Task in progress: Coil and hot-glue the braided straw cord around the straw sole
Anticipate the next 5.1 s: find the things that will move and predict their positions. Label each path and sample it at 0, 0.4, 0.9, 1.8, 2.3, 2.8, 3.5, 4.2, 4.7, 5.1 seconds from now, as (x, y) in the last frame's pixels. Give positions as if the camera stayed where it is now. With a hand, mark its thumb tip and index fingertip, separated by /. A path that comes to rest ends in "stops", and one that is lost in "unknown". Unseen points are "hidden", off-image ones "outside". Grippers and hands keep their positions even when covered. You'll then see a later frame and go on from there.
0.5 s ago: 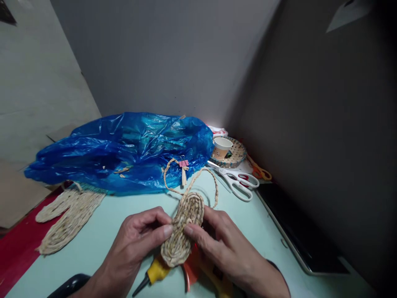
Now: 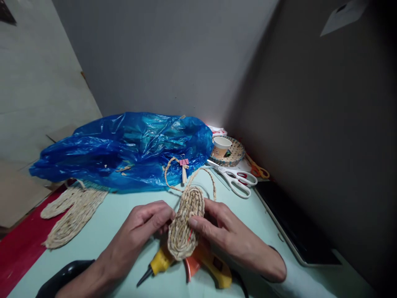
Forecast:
oval coiled straw sole: (186, 223) (184, 233) (200, 191) (198, 197) (196, 198) (202, 186) (163, 190) (145, 215) (157, 220) (157, 224)
braided straw cord: (202, 169) (199, 172) (203, 169) (218, 166) (216, 168) (210, 167) (221, 181) (184, 231) (205, 234) (204, 236)
left hand: (177, 209)/(178, 232) (182, 224)/(175, 250) (157, 188)/(152, 189) (168, 207)/(167, 218) (164, 201)/(163, 208) (163, 197)/(157, 209) (146, 182)/(153, 188) (141, 181)/(138, 203) (156, 187)/(153, 205) (153, 183)/(152, 203)

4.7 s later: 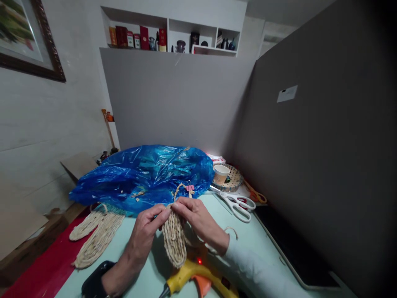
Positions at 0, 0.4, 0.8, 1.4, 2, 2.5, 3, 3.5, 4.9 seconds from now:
oval coiled straw sole: (174, 238) (176, 239) (176, 229) (180, 214) (178, 211) (184, 202) (179, 206) (176, 202) (160, 194)
braided straw cord: (214, 250) (214, 249) (217, 252) (217, 250) (217, 248) (223, 247) (218, 248) (217, 248) (206, 200)
left hand: (173, 208)/(171, 225) (172, 204)/(171, 222) (175, 206)/(177, 220) (175, 206)/(177, 222) (180, 215)/(169, 230) (177, 209)/(177, 209) (178, 216)/(174, 219) (183, 218)/(178, 223) (171, 207)/(173, 207)
right hand: (169, 206)/(170, 210) (168, 207)/(177, 222) (171, 202)/(173, 207) (175, 200)/(175, 200) (171, 212)/(170, 211) (178, 203)/(176, 200) (174, 206)/(173, 201) unknown

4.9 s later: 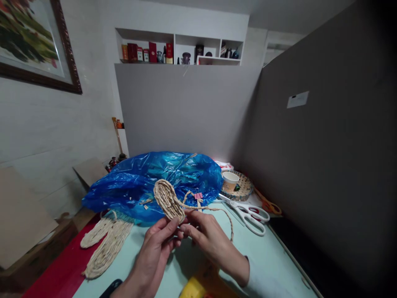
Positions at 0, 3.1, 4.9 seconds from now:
oval coiled straw sole: (169, 202) (176, 220) (189, 260)
braided straw cord: (217, 209) (227, 221) (205, 230)
left hand: (181, 216)/(183, 216) (198, 242)/(190, 234) (184, 246)/(188, 232)
right hand: (181, 225)/(175, 228) (184, 286)/(172, 263) (210, 259)/(207, 262)

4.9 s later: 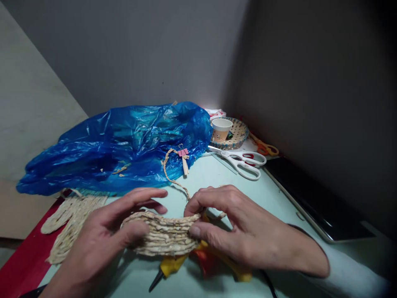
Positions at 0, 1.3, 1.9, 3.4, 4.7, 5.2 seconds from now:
oval coiled straw sole: (163, 233) (167, 251) (165, 242) (164, 233) hidden hidden
braided straw cord: (185, 192) (186, 189) (185, 191) (199, 203) (185, 191) (183, 148)
pink binder clip: (183, 153) (183, 153) (183, 153) (183, 153) (183, 153) (188, 143)
left hand: (157, 217)/(163, 199) (168, 226)/(170, 236) (176, 230)/(173, 215) (165, 222)/(165, 207) unknown
right hand: (190, 228)/(188, 230) (188, 233)/(183, 239) (182, 223)/(182, 236) (209, 181)/(232, 214) (192, 179)/(186, 175) (168, 94)/(183, 110)

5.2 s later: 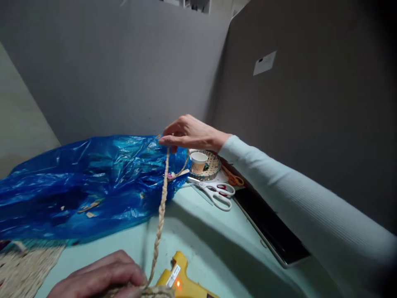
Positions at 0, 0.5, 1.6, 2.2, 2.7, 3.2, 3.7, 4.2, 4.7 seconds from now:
oval coiled straw sole: hidden (124, 284) (108, 263) (129, 278) (132, 280) (132, 280) (133, 279) (133, 278) (131, 277)
braided straw cord: (165, 186) (159, 208) (153, 188) (164, 195) stops
yellow hot glue gun: (180, 281) (180, 281) (197, 220) (209, 235) (201, 237) (203, 236) (206, 234) (204, 234) (202, 233)
right hand: (156, 141)/(168, 152) (145, 186)/(145, 180) (215, 246)/(196, 255) (220, 272)/(209, 257) (215, 270)/(204, 261) (214, 269)/(205, 264) (217, 260)/(207, 256) (217, 264)/(205, 253) (214, 262)/(204, 257)

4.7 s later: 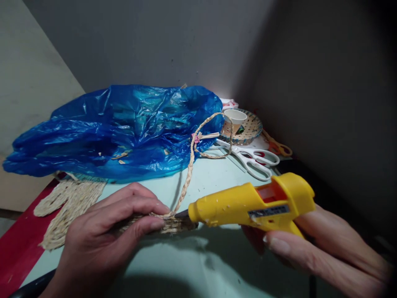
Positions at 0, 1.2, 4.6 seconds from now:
yellow hot glue gun: (256, 205) (261, 204) (270, 201)
left hand: (155, 214)/(165, 217) (139, 214)/(148, 213) unknown
right hand: (263, 239)/(247, 228) (269, 235)/(259, 235) (281, 235)/(280, 242)

